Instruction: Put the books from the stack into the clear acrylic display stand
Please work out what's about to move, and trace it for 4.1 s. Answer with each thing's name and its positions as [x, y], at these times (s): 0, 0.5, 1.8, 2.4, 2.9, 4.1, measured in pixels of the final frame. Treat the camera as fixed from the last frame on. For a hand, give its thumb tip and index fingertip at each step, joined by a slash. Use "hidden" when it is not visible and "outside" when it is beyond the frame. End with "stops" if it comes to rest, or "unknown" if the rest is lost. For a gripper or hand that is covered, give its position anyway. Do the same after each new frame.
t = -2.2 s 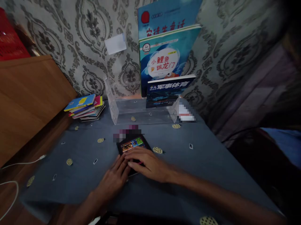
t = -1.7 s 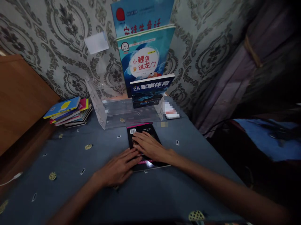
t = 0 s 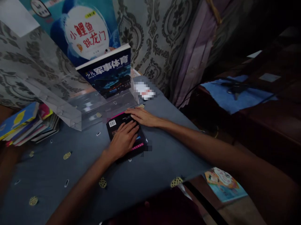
black and magenta book with a purple starburst cover: [126, 136] [128, 134] [129, 137] [126, 136] [126, 138] [112, 147]
left hand: [136, 134]/[140, 127] [147, 151]/[146, 142] [147, 150]/[148, 144] [123, 169]/[129, 161] [115, 171]/[121, 166] [135, 162]/[129, 169]
right hand: [131, 116]/[123, 113] [136, 124]/[128, 122] [147, 140]/[142, 143] [150, 152]/[143, 152] [150, 150]/[144, 151] [134, 120]/[129, 118]

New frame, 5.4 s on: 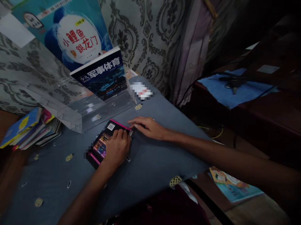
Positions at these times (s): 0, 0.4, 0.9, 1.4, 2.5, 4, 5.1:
black and magenta book with a purple starburst cover: [109, 146] [109, 146] [110, 149] [127, 169] [101, 145] [122, 148] [118, 150]
left hand: [128, 134]/[126, 137] [129, 135]/[126, 137] [108, 137]/[107, 130] [129, 201]/[125, 183] [67, 138]/[66, 127] [101, 145]/[103, 138] [127, 146]/[134, 137]
right hand: [135, 125]/[127, 124] [133, 129]/[126, 128] [132, 134]/[128, 134] [130, 141]/[125, 138] [127, 147]/[134, 149] [108, 146]/[98, 137] [122, 119]/[115, 117]

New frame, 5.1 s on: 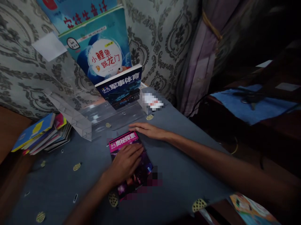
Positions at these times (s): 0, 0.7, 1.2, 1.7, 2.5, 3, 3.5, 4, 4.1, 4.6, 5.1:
black and magenta book with a purple starburst cover: [131, 162] [134, 162] [133, 163] [132, 164] [130, 150] [129, 151] [131, 155] [129, 156] [130, 155] [122, 166] [115, 169]
left hand: [141, 158]/[148, 149] [134, 141]/[138, 134] [135, 140]/[138, 135] [141, 159]/[148, 152] [149, 173]/[155, 163] [149, 174]/[157, 170] [140, 183]/[150, 178] [116, 196]/[125, 187] [114, 196]/[124, 187] [124, 209]/[134, 198] [135, 193]/[139, 187]
right hand: [134, 129]/[127, 126] [137, 131]/[129, 127] [137, 132]/[129, 128] [136, 139]/[128, 133] [137, 140]/[129, 136] [145, 155]/[135, 147] [151, 170]/[138, 155] [151, 170]/[139, 156] [152, 169]/[141, 156] [144, 155]/[134, 155] [140, 180]/[127, 174]

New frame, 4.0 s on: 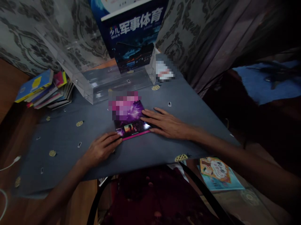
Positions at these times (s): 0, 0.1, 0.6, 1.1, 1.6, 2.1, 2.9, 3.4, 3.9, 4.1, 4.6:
black and magenta book with a purple starburst cover: [131, 117] [131, 117] [123, 125] [116, 126] [116, 125] [116, 125] [130, 121] [132, 123] stops
left hand: [115, 145]/[124, 140] [114, 145]/[123, 139] [122, 153]/[130, 147] [132, 144]/[136, 141] [131, 144]/[137, 142] [122, 141]/[126, 130] [111, 104]/[112, 114] [121, 118]/[123, 111] [134, 108]/[143, 101] [134, 109]/[145, 100] [135, 109]/[146, 99]
right hand: [149, 131]/[139, 119] [150, 130]/[141, 120] [145, 119]/[135, 118] [138, 136]/[127, 131] [138, 131]/[131, 119] [139, 131]/[131, 115] [137, 97]/[141, 98] [139, 102]/[141, 102] [145, 99]/[141, 100] [149, 97]/[142, 97] [148, 93]/[142, 89]

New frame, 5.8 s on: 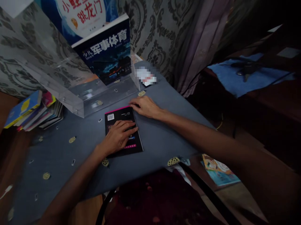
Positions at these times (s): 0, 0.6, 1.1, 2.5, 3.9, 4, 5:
black and magenta book with a purple starburst cover: [123, 130] [122, 133] [120, 133] [121, 131] [123, 109] [112, 104] [104, 65]
left hand: [128, 133]/[139, 129] [132, 156]/[144, 152] [114, 159]/[121, 153] [101, 142]/[112, 134] [98, 113]/[106, 112] [90, 108]/[100, 107] [87, 72]/[91, 71]
right hand: [131, 104]/[129, 105] [131, 105]/[129, 106] [126, 172]/[116, 155] [131, 126]/[126, 117] [125, 102]/[122, 106] [126, 103]/[121, 103] [125, 71]/[125, 75]

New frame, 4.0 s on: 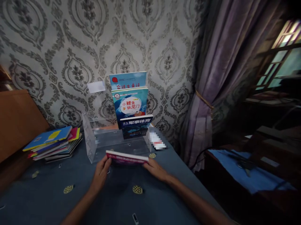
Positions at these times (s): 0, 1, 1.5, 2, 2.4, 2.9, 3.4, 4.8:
black and magenta book with a purple starburst cover: [127, 159] [133, 131] [137, 120] [135, 119] [134, 120] [134, 119] [134, 123] [134, 125]
left hand: [111, 157]/[116, 158] [123, 133]/[123, 131] [126, 120]/[125, 117] [126, 121]/[126, 119] [125, 119]/[125, 119] [125, 118]/[125, 118] [123, 122]/[121, 122] [123, 124]/[121, 125]
right hand: [139, 162]/[133, 160] [146, 139]/[144, 140] [145, 125]/[144, 126] [146, 125]/[146, 128] [147, 124]/[144, 124] [147, 123]/[146, 125] [147, 127]/[147, 127] [148, 124]/[143, 122]

